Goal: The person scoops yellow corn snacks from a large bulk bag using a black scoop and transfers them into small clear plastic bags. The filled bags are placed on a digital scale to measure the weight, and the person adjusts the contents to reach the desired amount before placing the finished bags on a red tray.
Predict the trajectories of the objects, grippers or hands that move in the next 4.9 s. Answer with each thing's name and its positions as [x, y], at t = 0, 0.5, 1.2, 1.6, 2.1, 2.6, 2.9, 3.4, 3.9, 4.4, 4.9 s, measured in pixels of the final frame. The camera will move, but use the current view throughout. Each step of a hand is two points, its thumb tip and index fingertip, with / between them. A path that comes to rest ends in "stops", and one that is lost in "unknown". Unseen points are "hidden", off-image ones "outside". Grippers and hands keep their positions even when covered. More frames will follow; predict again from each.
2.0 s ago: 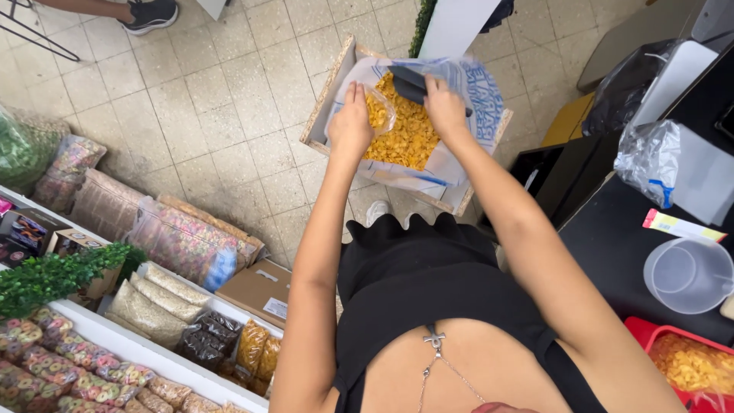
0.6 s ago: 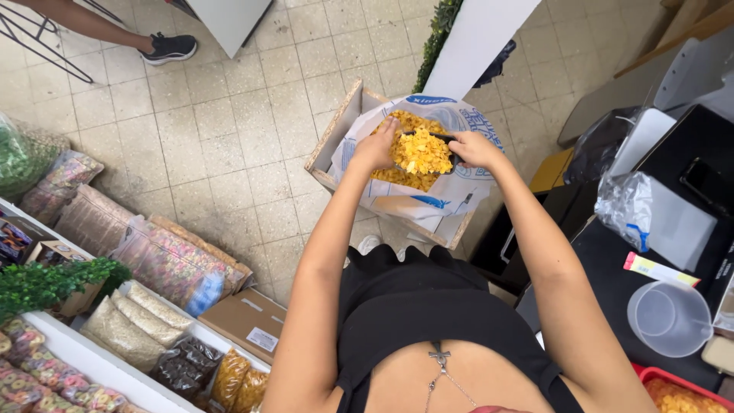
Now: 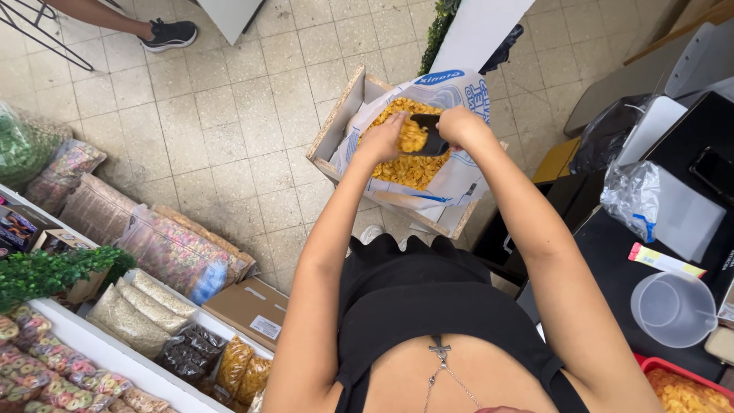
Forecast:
black scoop: [428, 134] [436, 134] [405, 168] [411, 167] [435, 142] [428, 139] [455, 126] [407, 133] stops
small clear plastic snack bag: [407, 135] [400, 138] [389, 129] [391, 123] [401, 136] [400, 137] [400, 140] [399, 143] [426, 150] [551, 222] [625, 363]
left hand: [389, 153]/[405, 113] [381, 149]/[396, 117] [377, 145]/[388, 104] [375, 133]/[391, 94] [385, 164]/[405, 111] [386, 164]/[403, 114] [386, 153]/[398, 116] [386, 142]/[410, 122] [399, 135]/[405, 143] [569, 206]/[594, 210] [684, 367]/[709, 393]
right hand: [439, 124]/[450, 137] [454, 120]/[465, 130] [419, 159]/[421, 154] [436, 152]/[430, 157] [463, 131]/[458, 136] [449, 125]/[461, 127] [467, 134]/[480, 122] [412, 141]/[419, 124] [460, 144]/[461, 141] [611, 255]/[608, 244] outside

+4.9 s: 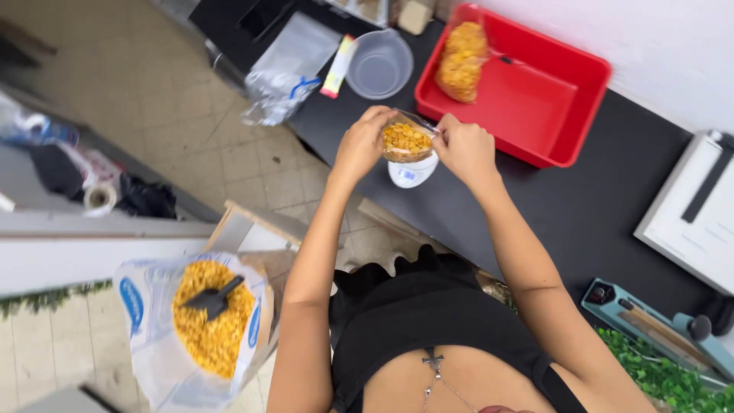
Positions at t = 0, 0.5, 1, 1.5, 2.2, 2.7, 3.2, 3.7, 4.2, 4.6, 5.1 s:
black scoop: [212, 302] [212, 302] [212, 302] [212, 302] [212, 302] [212, 302] [215, 290] [225, 284] [223, 299] [214, 292] [236, 291]
small clear plastic snack bag: [407, 139] [432, 133] [431, 134] [425, 137] stops
left hand: [377, 133]/[397, 115] [418, 105]/[440, 99] [421, 113]/[439, 101] [356, 84]/[351, 65] [303, 130]/[291, 112] [257, 301]/[248, 284] [171, 401]/[165, 394] [161, 402]/[141, 387] [156, 401]/[132, 382] [158, 406]/[132, 383] outside/[127, 388]
right hand: [437, 136]/[443, 134] [463, 128]/[465, 129] [455, 118]/[459, 125] [491, 144]/[493, 140] [473, 185]/[470, 191] [329, 254]/[327, 253] [219, 308]/[207, 295] [227, 303]/[225, 294] [220, 323]/[219, 312] [214, 311]/[213, 301] [227, 309]/[228, 297]

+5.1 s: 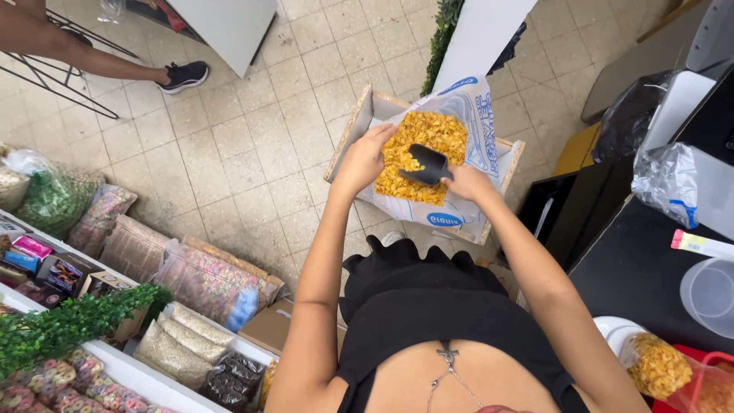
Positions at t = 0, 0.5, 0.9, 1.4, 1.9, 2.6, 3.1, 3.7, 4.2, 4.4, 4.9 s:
black scoop: [424, 165] [409, 149] [400, 157] [432, 152] [440, 156] [472, 164] [593, 256] outside outside stops
small clear plastic snack bag: [658, 366] [658, 366] [658, 366] [658, 366] [658, 366] [658, 366] [658, 366] [658, 366] [670, 370] [664, 368] [676, 374]
left hand: [375, 151]/[397, 127] [376, 151]/[397, 127] [371, 150]/[391, 126] [385, 154]/[399, 130] [390, 143]/[410, 130] [427, 133]/[455, 118] [558, 241]/[596, 235] [693, 374]/outside [722, 389]/outside [718, 385]/outside [731, 382]/outside
right hand: [439, 179]/[444, 175] [418, 171]/[425, 166] [410, 174]/[414, 172] [455, 179]/[456, 175] [465, 185]/[466, 181] [496, 198]/[503, 190] [603, 307]/[619, 305] outside outside stops

